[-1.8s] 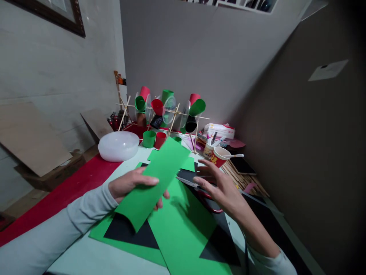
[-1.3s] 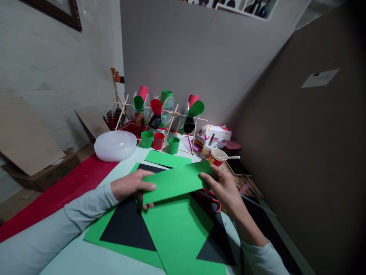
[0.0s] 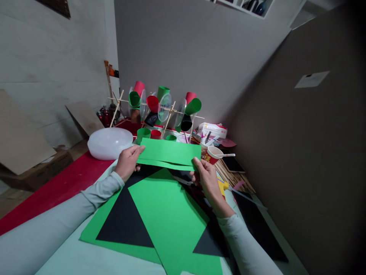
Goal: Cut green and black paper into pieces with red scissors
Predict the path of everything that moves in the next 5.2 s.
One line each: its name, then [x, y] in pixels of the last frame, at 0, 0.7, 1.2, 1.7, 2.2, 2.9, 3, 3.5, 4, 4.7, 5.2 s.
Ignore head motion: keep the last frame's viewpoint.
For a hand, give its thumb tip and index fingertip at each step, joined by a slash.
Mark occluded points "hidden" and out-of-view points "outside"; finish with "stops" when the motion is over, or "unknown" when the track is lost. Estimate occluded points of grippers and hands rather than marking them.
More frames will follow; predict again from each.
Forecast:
green paper strip: [170, 151] [186, 143] [178, 145] [166, 160] [173, 157] [170, 157] [170, 156] [168, 158] [166, 161] stops
green paper strip: [169, 164] [166, 154] [164, 156] [158, 144] hidden hidden hidden hidden hidden hidden hidden
left hand: [148, 148]/[142, 156] [147, 148]/[142, 150] [146, 147]/[143, 150] [150, 152]/[151, 150] [150, 152]/[151, 155] [151, 154]/[149, 154] [149, 152]/[148, 154] [153, 158]/[149, 156] [145, 152]/[142, 147] [151, 190]/[146, 184] [147, 186]/[144, 180]
right hand: [193, 157]/[194, 169] [210, 153]/[208, 164] [204, 155]/[206, 162] [191, 160]/[194, 169] [195, 159]/[197, 166] [194, 160]/[195, 170] [195, 160]/[196, 171] [188, 162]/[187, 161] [191, 163]/[192, 162] [176, 200]/[181, 191] [180, 192]/[184, 193]

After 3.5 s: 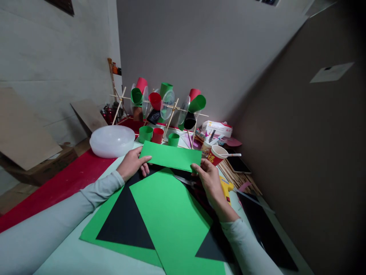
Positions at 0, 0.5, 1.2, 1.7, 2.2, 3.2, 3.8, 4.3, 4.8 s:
green paper sheet: [173, 218] [173, 218] [173, 218] [171, 222] [172, 186] [167, 166] [174, 161] [159, 155] [171, 167]
left hand: [155, 157]/[151, 154] [147, 150]/[144, 146] [152, 189]/[148, 183] [149, 185]/[145, 179] [152, 147]/[150, 153] [162, 166]/[164, 159] [165, 170]/[169, 161] [148, 149]/[149, 142] [147, 151]/[150, 146]
right hand: [191, 162]/[191, 160] [194, 163]/[195, 161] [178, 200]/[184, 191] [183, 192]/[186, 193] [192, 166]/[194, 169] [183, 178]/[179, 170] [185, 167]/[183, 167] [180, 171]/[174, 163] [197, 166]/[201, 156]

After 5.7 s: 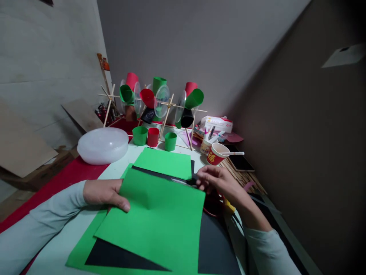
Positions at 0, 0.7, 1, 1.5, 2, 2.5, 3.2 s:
green paper strip: [164, 163] [164, 163] [166, 162] [168, 158] [177, 147] [172, 162] [158, 187]
green paper sheet: [157, 216] [157, 213] [158, 213] [157, 212] [160, 211] [160, 214] [161, 224]
left hand: [130, 210]/[131, 206] [135, 202]/[129, 201] [136, 202]/[129, 200] [136, 200]/[130, 199] [136, 198]/[132, 193] [137, 198]/[131, 193] [131, 205]/[134, 201]
right hand: [196, 174]/[196, 179] [181, 163]/[181, 156] [182, 160]/[181, 153] [187, 155]/[188, 150] [197, 151]/[198, 146] [205, 165]/[204, 171] [190, 181]/[192, 185]

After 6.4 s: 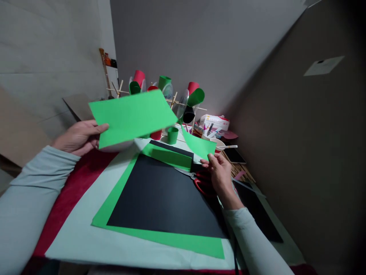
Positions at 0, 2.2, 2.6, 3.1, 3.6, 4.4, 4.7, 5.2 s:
green paper strip: [198, 145] hidden hidden hidden hidden [168, 158] stops
green paper sheet: [134, 117] [179, 150] [172, 149] [174, 151] [174, 152] [165, 188] [167, 188] [163, 187]
left hand: [112, 127]/[113, 129] [144, 157]/[155, 154] [149, 157]/[150, 149] [150, 157]/[149, 152] [150, 156]/[151, 154] [144, 181]/[151, 167] [142, 181]/[145, 172] [169, 232]/[186, 212]
right hand: [208, 152]/[206, 150] [211, 152]/[206, 150] [206, 155]/[205, 159] [205, 156]/[205, 163] [203, 157]/[203, 163] [194, 201]/[186, 193] [192, 203]/[187, 196] [191, 203]/[186, 196]

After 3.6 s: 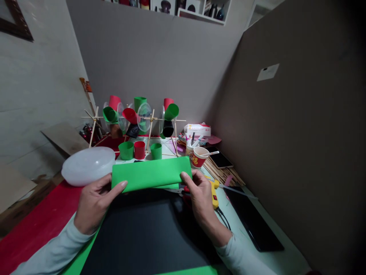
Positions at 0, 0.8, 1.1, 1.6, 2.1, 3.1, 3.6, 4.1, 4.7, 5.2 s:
green paper sheet: [152, 173] [149, 216] [152, 215] [148, 214] [149, 215] [149, 219] [152, 226] [154, 221] [145, 230] [149, 243]
left hand: [125, 183]/[127, 180] [123, 214]/[132, 194] [122, 213]/[127, 200] [157, 274]/[174, 241] outside/[171, 242] [103, 264]/[120, 230] [109, 215]/[110, 220] [111, 207]/[125, 199] [93, 215]/[97, 211] [91, 230]/[87, 236]
right hand: [183, 172]/[185, 178] [183, 223]/[174, 215] [181, 226]/[176, 219] [181, 227]/[175, 218] outside/[159, 232] [184, 254]/[176, 236] [199, 201]/[195, 203] [194, 209]/[190, 203] [198, 248]/[171, 214] [168, 241]/[173, 234]

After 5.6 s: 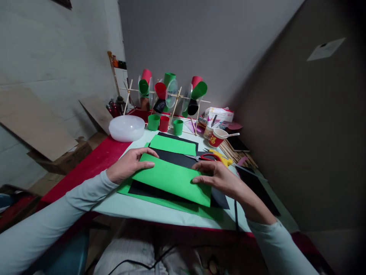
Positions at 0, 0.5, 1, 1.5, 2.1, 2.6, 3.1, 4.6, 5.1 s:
green paper sheet: [173, 179] [169, 180] [167, 180] [169, 180] [171, 181] [166, 180] [169, 182] [159, 176] hidden
left hand: [157, 163]/[158, 159] [164, 190]/[181, 188] [172, 217]/[185, 197] [160, 205]/[178, 194] [131, 197]/[145, 185] [168, 181]/[177, 172] [149, 183]/[157, 167] [176, 189]/[193, 177] unknown
right hand: [191, 181]/[190, 174] [186, 175]/[188, 180] [179, 211]/[183, 191] [182, 219]/[185, 195] [198, 213]/[196, 196] [171, 184]/[171, 170] [186, 191]/[191, 175] [184, 185]/[183, 168] unknown

